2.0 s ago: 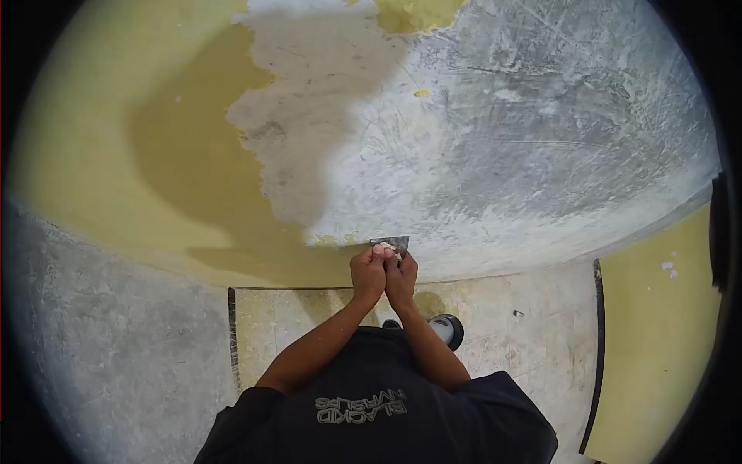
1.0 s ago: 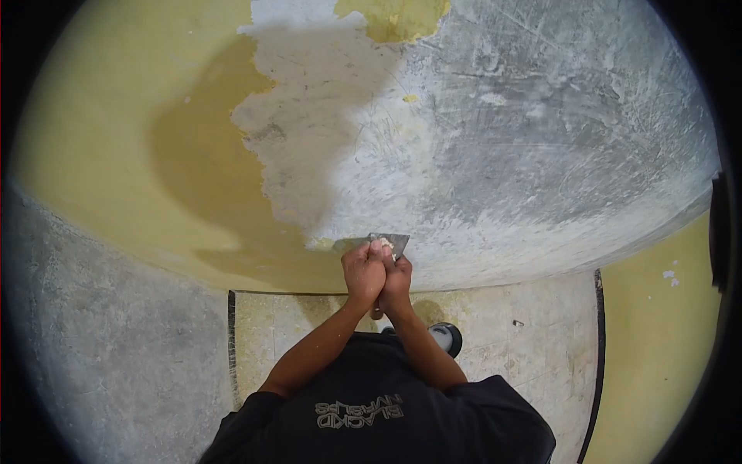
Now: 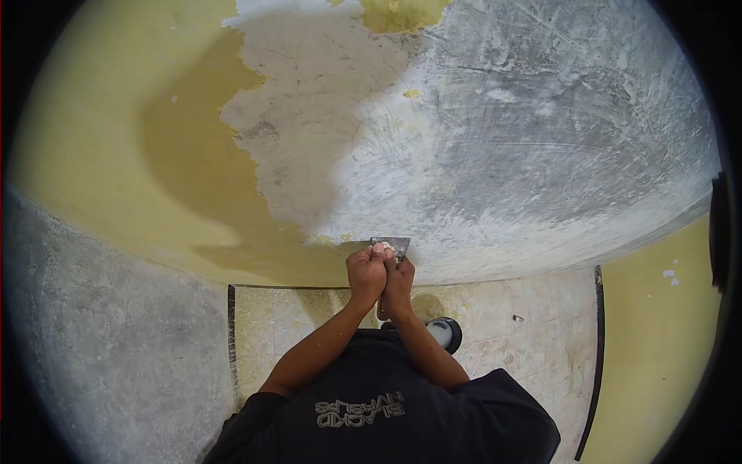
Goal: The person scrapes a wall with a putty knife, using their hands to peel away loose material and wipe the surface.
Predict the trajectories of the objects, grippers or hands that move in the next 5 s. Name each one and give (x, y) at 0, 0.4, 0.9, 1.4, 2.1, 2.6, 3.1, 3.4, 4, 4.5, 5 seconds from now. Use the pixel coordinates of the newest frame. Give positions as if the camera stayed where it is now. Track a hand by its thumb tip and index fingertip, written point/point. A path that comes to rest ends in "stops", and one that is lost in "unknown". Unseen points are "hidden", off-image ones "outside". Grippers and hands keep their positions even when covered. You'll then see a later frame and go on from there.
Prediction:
metal putty knife: (392, 248) (392, 248) (395, 245) (389, 246) (385, 245) (388, 243) (392, 238) (404, 251) (415, 249) (423, 245) (423, 247)
left hand: (381, 247)/(385, 261) (382, 248)/(387, 261) (384, 242)/(388, 257) (380, 243)/(387, 257) (371, 241)/(369, 253) (374, 239)/(374, 251) (378, 235)/(370, 243) (394, 250)/(391, 261) (404, 248)/(406, 261) (412, 244)/(416, 258) (413, 243)/(414, 255)
right hand: (388, 249)/(380, 253) (389, 250)/(381, 251) (393, 247)/(386, 249) (388, 250)/(383, 251) (381, 247)/(371, 250) (382, 246)/(370, 248) (384, 243)/(372, 244) (401, 253)/(393, 257) (413, 251)/(407, 254) (419, 249)/(414, 252) (420, 248)/(412, 250)

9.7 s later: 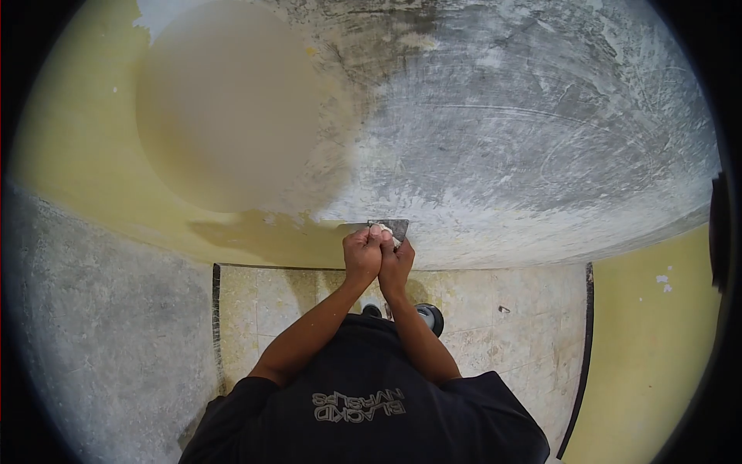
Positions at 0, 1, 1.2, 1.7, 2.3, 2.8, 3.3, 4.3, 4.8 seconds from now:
metal putty knife: (391, 231) (377, 230) (378, 230) (376, 230) (365, 236) (353, 224) (358, 228) (363, 223) (340, 239)
left hand: (380, 226)/(381, 241) (364, 228)/(372, 242) (365, 229)/(372, 243) (364, 224)/(364, 236) (354, 236)/(353, 251) (339, 223)/(349, 234) (342, 218)/(349, 231) (346, 221)/(354, 233) (327, 252)/(326, 241)
right hand: (386, 232)/(383, 235) (375, 233)/(368, 237) (374, 233)/(369, 237) (370, 230)/(362, 233) (363, 239)/(356, 241) (349, 229)/(346, 231) (354, 223)/(350, 223) (356, 230)/(350, 229) (338, 249)/(341, 247)

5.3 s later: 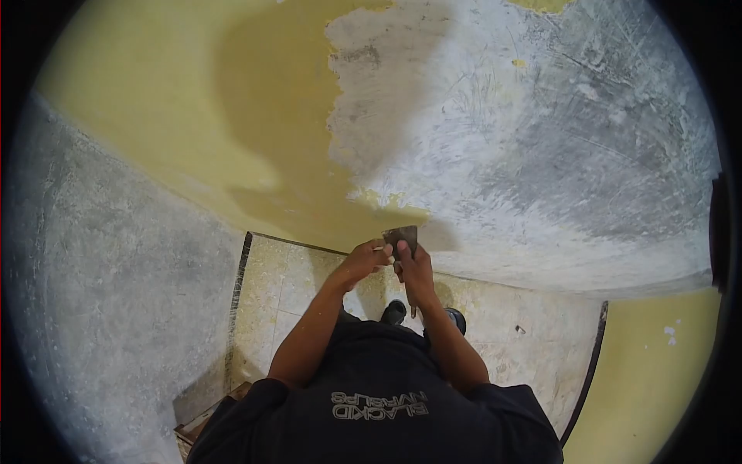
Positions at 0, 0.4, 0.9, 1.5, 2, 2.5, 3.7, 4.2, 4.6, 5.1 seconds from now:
metal putty knife: (402, 242) (396, 219) (397, 218) (399, 216) (401, 214) (400, 211) (411, 205) (399, 214) (399, 214) (403, 209)
left hand: (391, 249)/(391, 251) (387, 222)/(396, 233) (388, 214)/(393, 230) (389, 214)/(394, 229) (390, 210)/(391, 226) (389, 209)/(389, 226) (399, 205)/(396, 219) (388, 212)/(391, 232) (389, 211)/(391, 230) (392, 206)/(394, 228)
right hand: (400, 242)/(395, 251) (394, 217)/(388, 231) (395, 216)/(385, 228) (395, 216)/(387, 226) (397, 213)/(389, 223) (396, 210)/(384, 220) (411, 205)/(395, 220) (397, 217)/(384, 228) (399, 216)/(386, 228) (399, 211)/(392, 223)

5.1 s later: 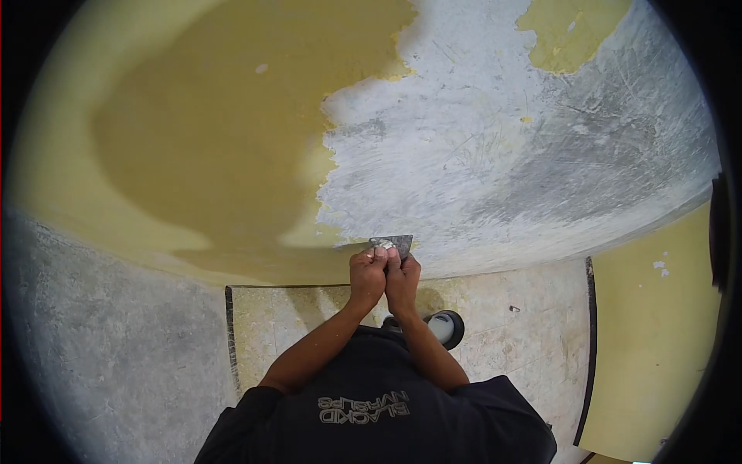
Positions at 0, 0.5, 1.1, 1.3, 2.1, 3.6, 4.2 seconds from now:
metal putty knife: (393, 246) (399, 246) (400, 253) (400, 253) (416, 255) (421, 253) (422, 252)
left hand: (383, 247)/(388, 266) (388, 246)/(392, 263) (389, 253)/(394, 267) (389, 254)/(394, 267) (398, 273)/(389, 268) (410, 253)/(419, 261) (410, 250)/(421, 260)
right hand: (390, 250)/(385, 262) (398, 247)/(392, 257) (399, 253)/(389, 264) (400, 255)/(389, 264) (417, 254)/(420, 256) (418, 254)/(417, 258) (419, 253)/(415, 262)

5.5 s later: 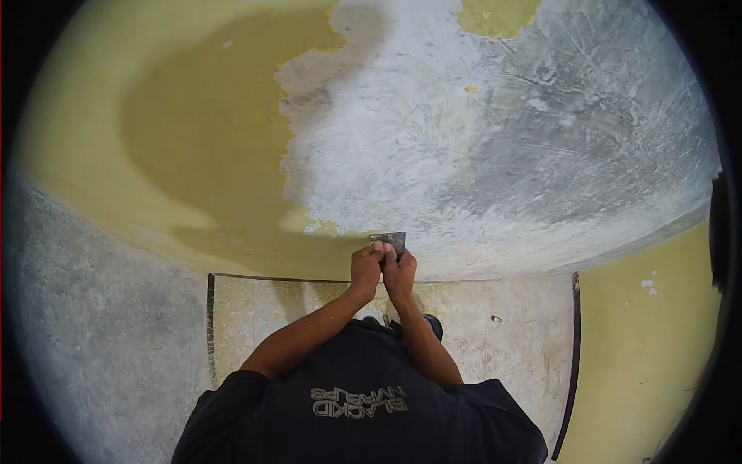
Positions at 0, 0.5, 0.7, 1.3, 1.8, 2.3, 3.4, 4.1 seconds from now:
metal putty knife: (390, 244) (387, 241) (388, 241) (379, 250) (378, 248) (373, 250) (385, 245) (384, 239)
left hand: (380, 243)/(390, 252) (376, 240)/(386, 251) (377, 238)/(386, 249) (369, 246)/(374, 256) (367, 246)/(373, 256) (368, 251)/(369, 269) (374, 242)/(385, 249) (376, 243)/(385, 250)
right hand: (388, 246)/(387, 254) (386, 243)/(379, 253) (385, 242)/(382, 247) (374, 252)/(367, 256) (375, 250)/(366, 257) (376, 257)/(363, 266) (386, 248)/(391, 252) (390, 240)/(390, 249)

